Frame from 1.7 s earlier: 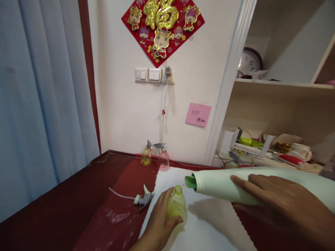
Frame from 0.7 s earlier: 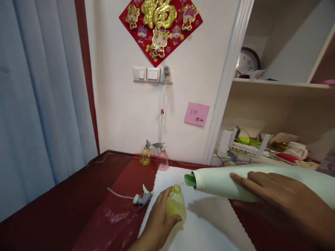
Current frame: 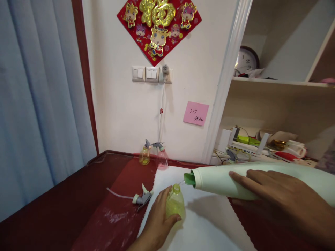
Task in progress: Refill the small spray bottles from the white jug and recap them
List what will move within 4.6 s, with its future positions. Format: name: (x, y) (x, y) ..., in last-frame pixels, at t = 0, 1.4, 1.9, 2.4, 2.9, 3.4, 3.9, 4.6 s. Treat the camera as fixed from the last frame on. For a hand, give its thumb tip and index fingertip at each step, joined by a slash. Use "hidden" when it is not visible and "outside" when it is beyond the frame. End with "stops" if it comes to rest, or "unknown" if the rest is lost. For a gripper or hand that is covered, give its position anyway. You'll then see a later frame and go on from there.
white jug with green spout: (250, 181) (252, 181) (251, 181) (247, 187) (216, 172) (203, 175) (204, 169) (204, 169)
grey spray head with pale green trigger: (142, 198) (142, 198) (142, 198) (142, 198) (142, 198) (139, 197) (129, 182) (243, 155)
left hand: (175, 217)/(170, 188) (174, 217)/(170, 188) (174, 216)/(170, 188) (174, 216)/(170, 187) (159, 204)/(156, 180) (132, 205)/(141, 192) (129, 194)/(130, 184) (163, 205)/(155, 179)
right hand: (250, 193)/(235, 178) (248, 187)/(234, 179) (249, 187)/(235, 179) (236, 192)/(229, 177) (225, 162)/(230, 159) (210, 167)/(214, 165) (237, 176)/(231, 173) (236, 162)/(229, 157)

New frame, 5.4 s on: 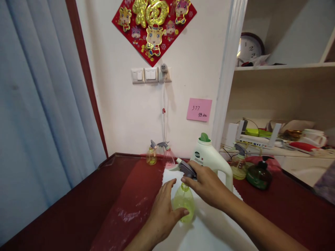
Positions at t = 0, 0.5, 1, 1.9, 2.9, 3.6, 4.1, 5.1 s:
grey spray head with pale green trigger: (186, 170) (185, 174) (184, 175) (184, 175) (182, 174) (179, 174) (178, 174) (176, 173)
left hand: (187, 212)/(175, 181) (189, 209)/(182, 182) (186, 205)/(183, 186) (190, 186)/(184, 181) (189, 186)/(187, 181) (189, 186)/(188, 179) (190, 186)/(190, 179) (188, 183)/(189, 178)
right hand: (185, 177)/(188, 176) (182, 179)/(188, 184) (182, 181)/(186, 185) (182, 176)/(184, 181) (184, 177)/(186, 181) (184, 177)/(185, 181) (184, 176)/(184, 180) (183, 176)/(183, 179)

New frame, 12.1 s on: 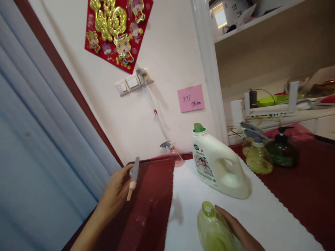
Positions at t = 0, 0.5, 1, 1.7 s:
smooth yellow spray bottle: hidden hidden (218, 217) (195, 208)
grey spray head with peach trigger: (134, 174) (146, 198) (146, 200) (142, 200)
left hand: (134, 175)/(137, 167) (139, 197)/(139, 198) (136, 202)/(141, 194) (204, 231)/(192, 188)

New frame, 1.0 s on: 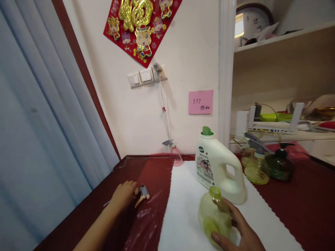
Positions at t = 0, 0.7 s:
smooth yellow spray bottle: (215, 217) (193, 206)
left hand: (133, 193)/(138, 187) (200, 228)/(191, 187)
right hand: (217, 227)/(219, 199) (212, 210)/(207, 189)

